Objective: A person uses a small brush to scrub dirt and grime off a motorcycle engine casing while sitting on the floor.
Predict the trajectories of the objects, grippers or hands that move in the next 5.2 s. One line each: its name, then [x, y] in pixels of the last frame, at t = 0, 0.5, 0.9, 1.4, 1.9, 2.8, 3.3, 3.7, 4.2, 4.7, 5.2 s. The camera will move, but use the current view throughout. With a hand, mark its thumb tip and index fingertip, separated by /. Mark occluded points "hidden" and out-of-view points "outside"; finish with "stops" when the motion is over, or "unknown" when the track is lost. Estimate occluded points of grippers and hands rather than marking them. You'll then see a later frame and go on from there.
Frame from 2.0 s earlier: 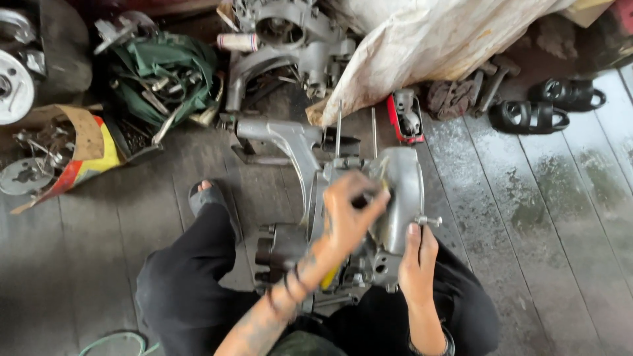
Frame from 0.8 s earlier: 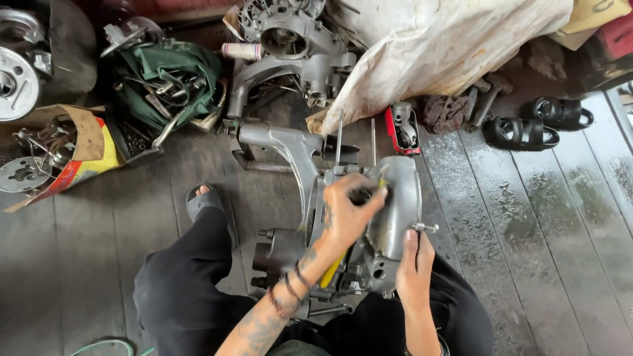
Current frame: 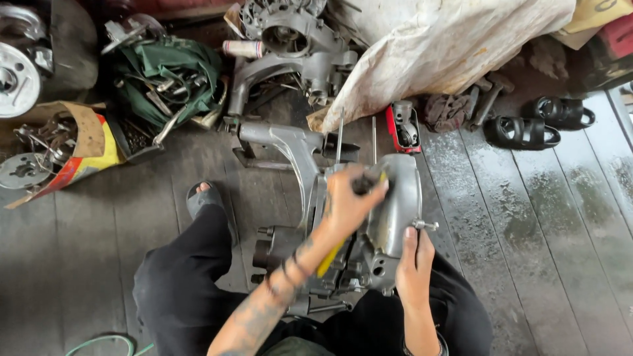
small yellow-handled brush: [351, 226] [344, 253] [347, 282] [352, 255] [345, 267] [343, 250] [343, 250] [340, 254] [353, 284] [351, 245] [357, 260]
left hand: [384, 188]/[380, 184] [376, 211]/[371, 206] [382, 236]/[376, 233] [387, 222]/[381, 217] [383, 229]/[379, 224] [381, 244]/[378, 234] [376, 232]/[371, 224] [374, 232]/[371, 225] [381, 236]/[374, 230] [376, 200]/[370, 192] [380, 204]/[372, 198]

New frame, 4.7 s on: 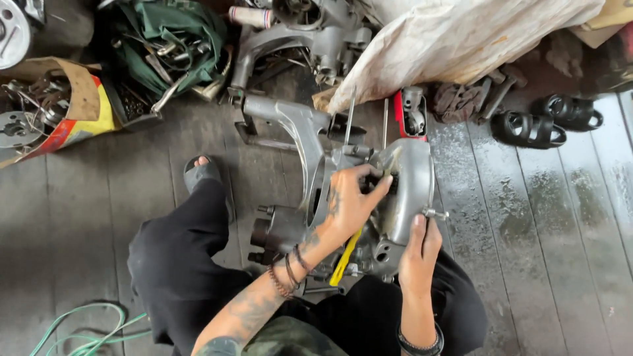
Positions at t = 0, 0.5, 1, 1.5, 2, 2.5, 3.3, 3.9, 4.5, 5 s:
small yellow-handled brush: [359, 230] [364, 246] [363, 211] [363, 210] [357, 225] [358, 207] [347, 218] [348, 205] [344, 208] [340, 208]
left hand: [389, 186]/[382, 179] [392, 191]/[384, 185] [392, 165]/[381, 158] [398, 161]/[390, 156] [390, 174]/[385, 168] [394, 161]/[389, 155] [377, 169]/[371, 166] [378, 167]/[372, 164] [373, 170]/[366, 168] [371, 168]/[359, 158]
right hand: [419, 219]/[408, 230] [422, 218]/[408, 226] [421, 217]/[408, 227] [417, 215]/[409, 229] [418, 216]/[408, 226] [417, 214]/[406, 224] [404, 206]/[395, 210] [393, 195]/[391, 193] [393, 194]/[388, 193] [399, 192]/[392, 189]

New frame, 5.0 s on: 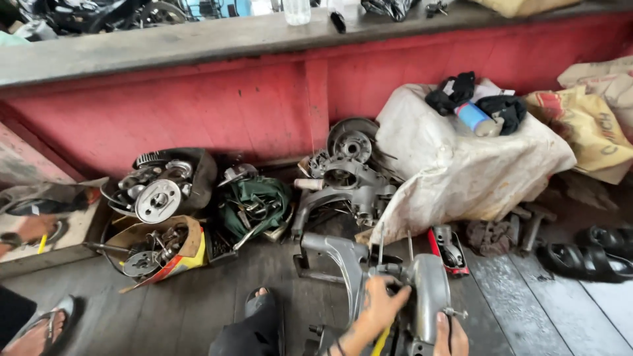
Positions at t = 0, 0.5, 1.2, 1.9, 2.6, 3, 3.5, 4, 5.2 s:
small yellow-handled brush: [385, 334] [388, 335] [390, 329] [387, 339] [389, 332] [392, 330] [382, 341] [385, 322] [386, 320]
left hand: [407, 294]/[395, 285] [411, 291]/[405, 287] [414, 284]/[411, 284] [411, 288]/[408, 286] [411, 287]/[408, 284] [415, 284]/[411, 286] [409, 292]/[406, 288] [411, 283]/[406, 276] [409, 280]/[401, 273]
right hand: [442, 320]/[436, 318] [440, 325]/[433, 326] [441, 324]/[433, 333] stops

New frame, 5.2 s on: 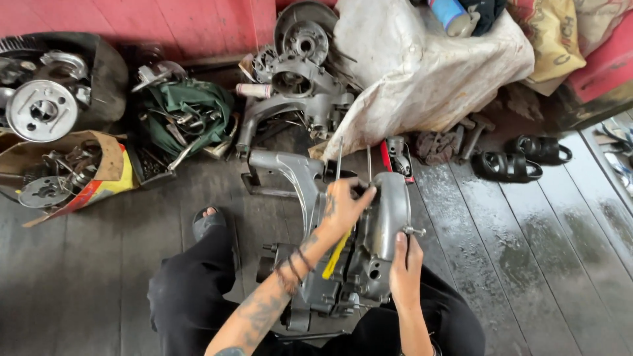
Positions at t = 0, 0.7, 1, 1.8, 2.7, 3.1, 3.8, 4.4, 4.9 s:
small yellow-handled brush: [346, 234] [351, 281] [348, 276] [346, 268] [342, 270] [348, 273] [353, 279] [353, 258] [350, 272]
left hand: [372, 196]/[364, 189] [386, 237]/[381, 232] [384, 230]/[373, 231] [370, 233]/[365, 227] [371, 241]/[367, 235] [375, 229]/[370, 223] [374, 226]/[372, 223] [372, 213]/[366, 209] [371, 222]/[367, 221]

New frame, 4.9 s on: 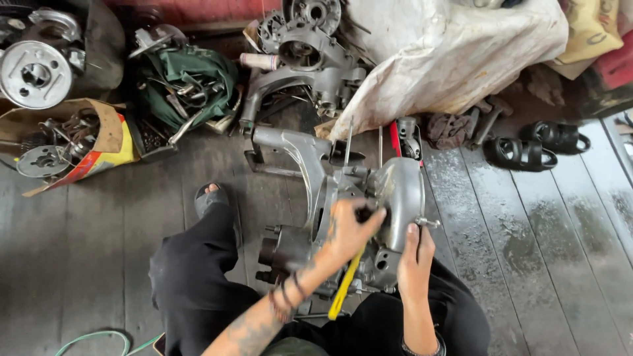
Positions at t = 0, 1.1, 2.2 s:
small yellow-handled brush: [356, 261] [351, 243] [351, 249]

